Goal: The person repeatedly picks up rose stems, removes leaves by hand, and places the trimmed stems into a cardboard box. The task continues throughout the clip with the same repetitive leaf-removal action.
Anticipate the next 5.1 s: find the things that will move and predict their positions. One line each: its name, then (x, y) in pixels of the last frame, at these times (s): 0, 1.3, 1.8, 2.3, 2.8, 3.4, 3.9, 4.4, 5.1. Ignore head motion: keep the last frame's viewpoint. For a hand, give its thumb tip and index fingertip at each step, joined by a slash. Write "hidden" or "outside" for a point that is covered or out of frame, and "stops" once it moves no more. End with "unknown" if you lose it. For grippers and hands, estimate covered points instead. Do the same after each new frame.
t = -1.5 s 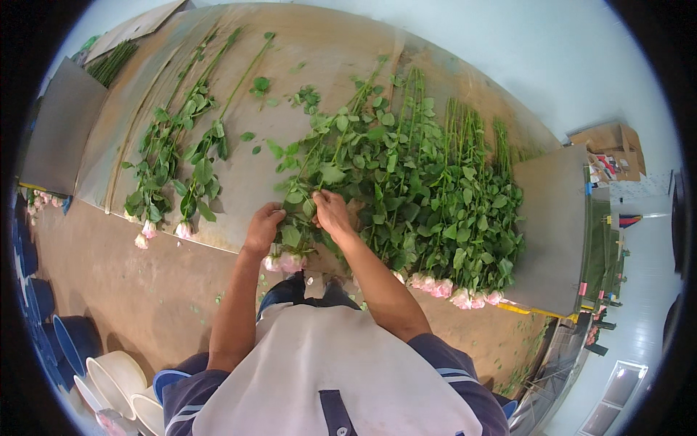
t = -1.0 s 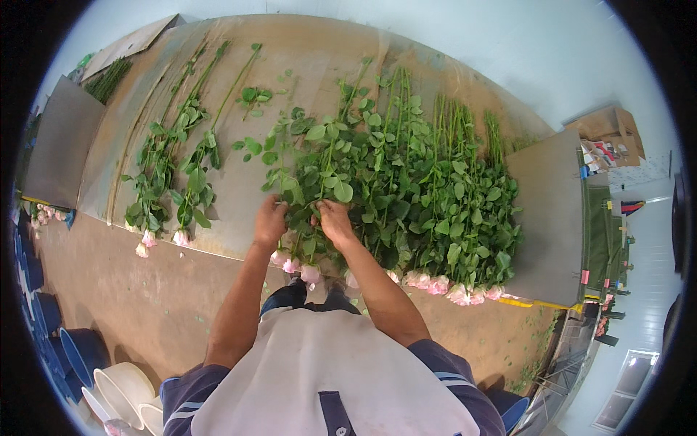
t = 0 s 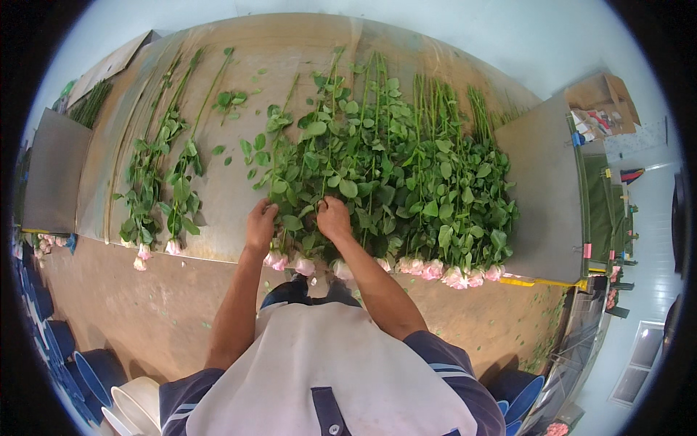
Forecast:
leafy pink rose stem: (327, 163) (331, 161) (357, 169) (363, 152) (351, 163) (336, 148) (457, 171) hidden hidden
short pink rose stem: (274, 169) (302, 176) (327, 179) (322, 173) (321, 175) (295, 167) (304, 172) (367, 165) (632, 213)
left hand: (275, 205)/(277, 200) (311, 207)/(310, 201) (332, 213)/(330, 211) (338, 207)/(336, 198) (327, 211)/(328, 209) (302, 206)/(300, 200) (312, 211)/(309, 204) (367, 220)/(368, 209) (318, 245)/(320, 235)
right hand: (321, 202)/(323, 204) (329, 210)/(332, 209) (340, 210)/(341, 207) (356, 201)/(356, 202) (341, 209)/(341, 204) (330, 197)/(331, 196) (454, 212)/(457, 207) (367, 206)/(369, 194) (630, 233)/(630, 225)

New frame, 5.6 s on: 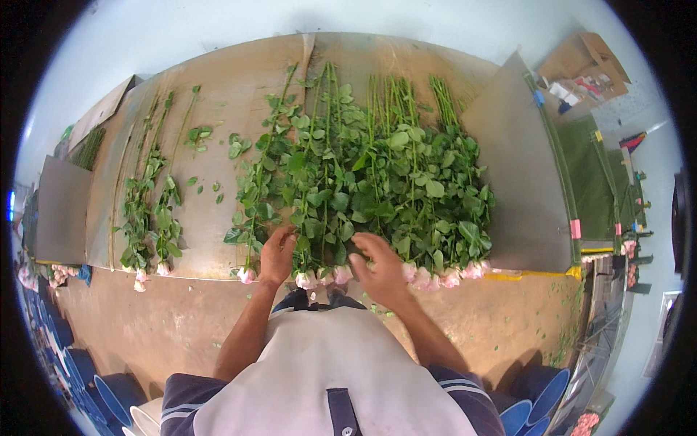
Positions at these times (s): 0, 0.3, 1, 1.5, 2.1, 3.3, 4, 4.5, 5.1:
long pink rose stem: (259, 180) (261, 182) (293, 183) hidden hidden hidden hidden hidden hidden
small bunch of long pink roses: (322, 180) (322, 180) (314, 182) (303, 173) (222, 187) (208, 192) stops
large bunch of pink roses: (405, 185) (405, 185) (405, 185) (405, 185) (405, 185) (407, 172) (402, 167) (409, 166) (387, 153)
left hand: (289, 238)/(290, 231) (255, 232)/(247, 224) (299, 233)/(294, 223) (316, 234)/(302, 216) (217, 246)/(207, 228) (404, 229)/(392, 214) (391, 223)/(390, 217) (400, 220)/(394, 215) (347, 222)/(346, 219)
right hand: (362, 257)/(364, 240) (336, 243)/(341, 229) (331, 221)/(347, 210) (317, 217)/(320, 221) (324, 210)/(331, 194) (434, 193)/(431, 200) (407, 196)/(418, 206) (410, 195)/(415, 204) (365, 206)/(398, 188)

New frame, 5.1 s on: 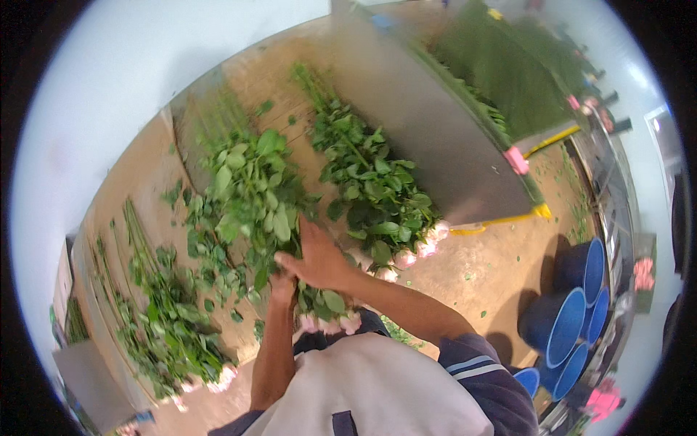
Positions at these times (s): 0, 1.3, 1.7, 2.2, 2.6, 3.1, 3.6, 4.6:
large bunch of pink roses: (261, 202) (618, 203) (541, 91) (543, 111) (544, 128) (544, 150) stops
bunch of shorter pink roses: (370, 180) (370, 180) (370, 180) (370, 180) (370, 180) (370, 180) (370, 180) (299, 188)
left hand: (290, 262)/(290, 257) (572, 254)/(578, 241) (539, 134)/(535, 130) (554, 164)/(546, 145) (525, 212)/(516, 205) (456, 278)/(449, 268) (355, 234)/(333, 229) (328, 252)/(335, 245)
right hand: (280, 258)/(304, 213) (582, 242)/(584, 233) (539, 122)/(536, 111) (542, 137)/(537, 128) (487, 214)/(479, 210) (458, 254)/(452, 255) (395, 237)/(394, 209) (335, 249)/(330, 237)

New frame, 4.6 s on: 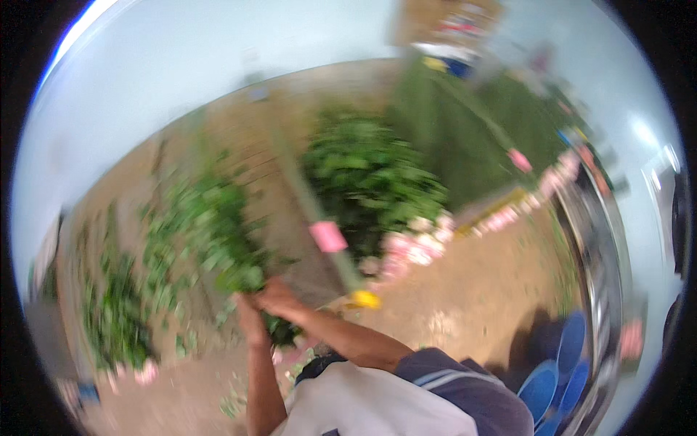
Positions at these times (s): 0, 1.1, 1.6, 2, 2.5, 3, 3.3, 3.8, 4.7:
bunch of shorter pink roses: (223, 234) (565, 84) (554, 161) (554, 161) (554, 161) hidden hidden hidden hidden
left hand: (235, 294)/(251, 290) (451, 295)/(443, 283) (399, 338)/(391, 338) (366, 382)/(363, 384) (304, 426)/(302, 422) (250, 404)/(244, 400) (173, 385)/(165, 380) (142, 340)/(135, 336) (126, 344)/(121, 336)
right hand: (246, 294)/(249, 282) (588, 126)/(593, 114) (558, 130)/(564, 118) (497, 282)/(490, 281) (341, 337)/(338, 334) (254, 331)/(251, 329) (209, 314)/(207, 312) (162, 330)/(171, 320) (138, 334)/(154, 329)

